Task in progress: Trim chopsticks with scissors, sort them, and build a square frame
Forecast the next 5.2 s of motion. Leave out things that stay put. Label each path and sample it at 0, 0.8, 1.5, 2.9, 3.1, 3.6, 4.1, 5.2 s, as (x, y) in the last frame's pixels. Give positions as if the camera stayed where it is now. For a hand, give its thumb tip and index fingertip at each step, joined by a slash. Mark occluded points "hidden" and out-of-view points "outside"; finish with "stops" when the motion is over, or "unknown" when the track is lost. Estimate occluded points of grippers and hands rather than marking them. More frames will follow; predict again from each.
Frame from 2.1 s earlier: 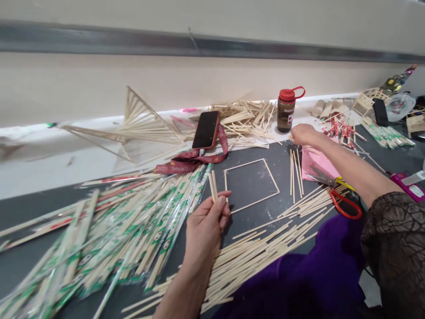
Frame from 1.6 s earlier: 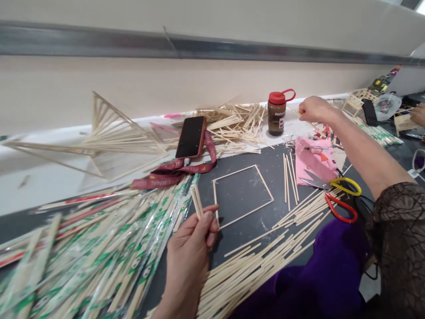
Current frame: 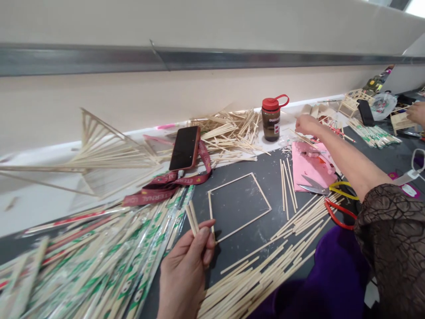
bare wooden chopstick: (192, 223) (201, 236) (218, 200) (228, 223) (231, 222) (230, 222) (225, 201) (195, 175)
bare wooden chopstick: (195, 221) (205, 233) (223, 196) (232, 209) (235, 208) (235, 213) (229, 197) (256, 183)
left hand: (212, 224)/(212, 222) (219, 232)/(228, 226) (230, 207)/(240, 200) (243, 205)/(250, 210) (242, 203)/(251, 210) (243, 204)/(252, 211) (239, 199)/(245, 202) (209, 186)/(208, 185)
right hand: (297, 132)/(299, 132) (213, 218)/(215, 217) (192, 191)/(215, 195) (239, 176)/(237, 181) (243, 170)/(237, 177) (233, 183)/(237, 184) (225, 176)/(224, 178) (255, 188)/(258, 193)

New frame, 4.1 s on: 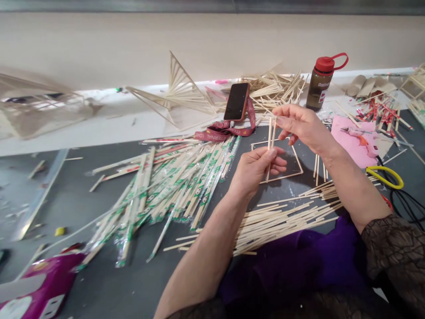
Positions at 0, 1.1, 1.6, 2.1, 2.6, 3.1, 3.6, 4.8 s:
bare wooden chopstick: (269, 148) (244, 122) (246, 125) stops
bare wooden chopstick: (273, 144) (296, 141) (295, 148) (294, 152) (294, 152) stops
left hand: (281, 148)/(284, 155) (254, 136)/(252, 135) (255, 136)/(255, 135) unknown
right hand: (274, 124)/(272, 127) (294, 145)/(295, 151) (294, 153)/(297, 158) (293, 155)/(296, 159) stops

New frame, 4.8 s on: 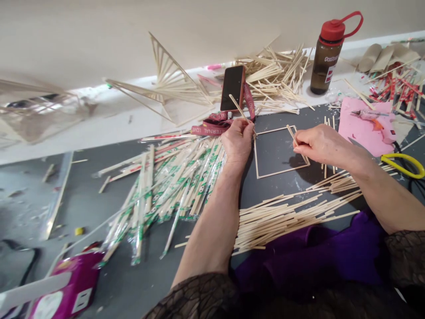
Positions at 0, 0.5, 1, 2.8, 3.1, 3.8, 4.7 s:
bare wooden chopstick: (243, 115) (246, 115) (247, 117) (296, 261) (289, 277) (261, 311) (194, 286)
bare wooden chopstick: (297, 145) (299, 145) (297, 146) (297, 143) (299, 139) (318, 169) (287, 169)
left hand: (250, 125)/(251, 125) (252, 125)/(253, 126) (253, 126)/(255, 128) (307, 291)/(305, 287) (291, 292)/(296, 290) (278, 294)/(287, 297) (203, 305)/(213, 302)
right hand: (298, 148)/(301, 154) (298, 150)/(301, 156) (298, 149)/(301, 156) (294, 148)/(299, 154) (294, 143)/(300, 150) (283, 183)/(298, 192) (267, 178)/(274, 178)

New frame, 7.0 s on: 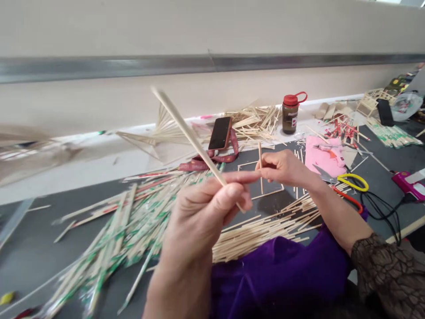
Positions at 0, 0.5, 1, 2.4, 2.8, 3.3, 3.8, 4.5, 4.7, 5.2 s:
bare wooden chopstick: (199, 149) (230, 155) (248, 162) (238, 165) (253, 169) (257, 171) (260, 172) (259, 178) stops
bare wooden chopstick: (261, 168) (263, 164) (262, 165) (267, 165) (266, 166) (263, 167) (262, 170) (262, 175) stops
left hand: (246, 180)/(257, 174) (260, 170)/(260, 175) (269, 176)/(269, 180) (247, 170)/(248, 166) (262, 176)/(263, 182) (263, 179)/(260, 190) (266, 183)/(263, 193) (265, 186)/(263, 194) (263, 183)/(263, 187) (264, 183)/(260, 189)
right hand: (255, 172)/(262, 176) (253, 169)/(262, 172) (256, 169)/(261, 173) (261, 165)/(265, 169) (258, 167)/(262, 171) (257, 170)/(259, 175) (255, 172)/(262, 179) (254, 174)/(258, 177) stops

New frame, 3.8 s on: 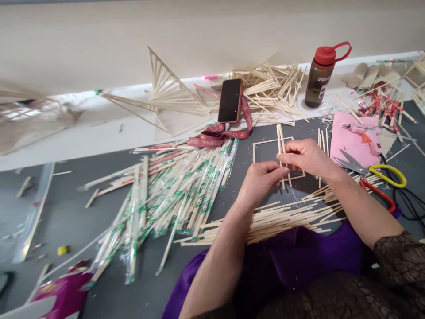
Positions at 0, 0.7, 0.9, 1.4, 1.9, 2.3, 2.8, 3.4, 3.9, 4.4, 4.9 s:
bare wooden chopstick: (281, 157) (281, 163) (279, 165) (279, 166) (279, 166) (279, 165) (278, 166) (279, 166) (278, 166) (278, 163) (276, 162)
bare wooden chopstick: (286, 156) (285, 162) (284, 163) (284, 165) (285, 164) (285, 164) (284, 165) (283, 164) (284, 165) (283, 163) (293, 157)
left hand: (288, 170)/(283, 181) (288, 175)/(284, 182) (286, 171)/(284, 174) (287, 172)/(281, 176) (289, 173)/(284, 176) (288, 173)/(283, 177) (287, 173)/(283, 177) (290, 173)/(284, 176) (290, 172)/(284, 176) (290, 171)/(282, 173) (286, 168)/(278, 173)
right hand: (277, 157)/(284, 166) (277, 160)/(281, 164) (275, 162)/(282, 166) (276, 163)/(284, 167) (277, 163)/(284, 167) (275, 163)/(284, 167) (275, 164)/(283, 167) (274, 162)/(285, 167) (275, 162)/(282, 168) (273, 162)/(283, 167) (286, 154)/(288, 158)

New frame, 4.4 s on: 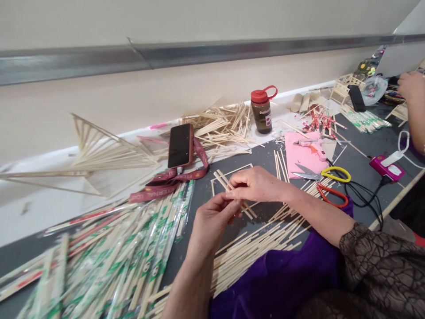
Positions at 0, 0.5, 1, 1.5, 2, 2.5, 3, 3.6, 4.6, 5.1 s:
bare wooden chopstick: (233, 195) (230, 194) (229, 194) (230, 194) (224, 193) stops
bare wooden chopstick: (237, 193) (245, 185) (240, 193) (239, 194) (241, 193) (257, 167) (258, 159) (246, 162) (235, 180) (235, 184)
left hand: (246, 199)/(241, 203) (240, 197)/(235, 204) (238, 195)/(235, 199) (239, 195)/(235, 200) (236, 193)/(232, 198) (233, 196)/(232, 199) (234, 195)/(232, 197) (234, 192)/(230, 194) (236, 193)/(233, 199) (236, 196)/(232, 197)
right hand: (225, 196)/(238, 197) (236, 184)/(241, 188) (233, 193)/(240, 196) (229, 194)/(236, 196) (231, 192)/(240, 193) (250, 167)/(259, 171) (249, 160)/(258, 164) (232, 165)/(243, 169) (229, 184)/(237, 187) (225, 189)/(239, 192)

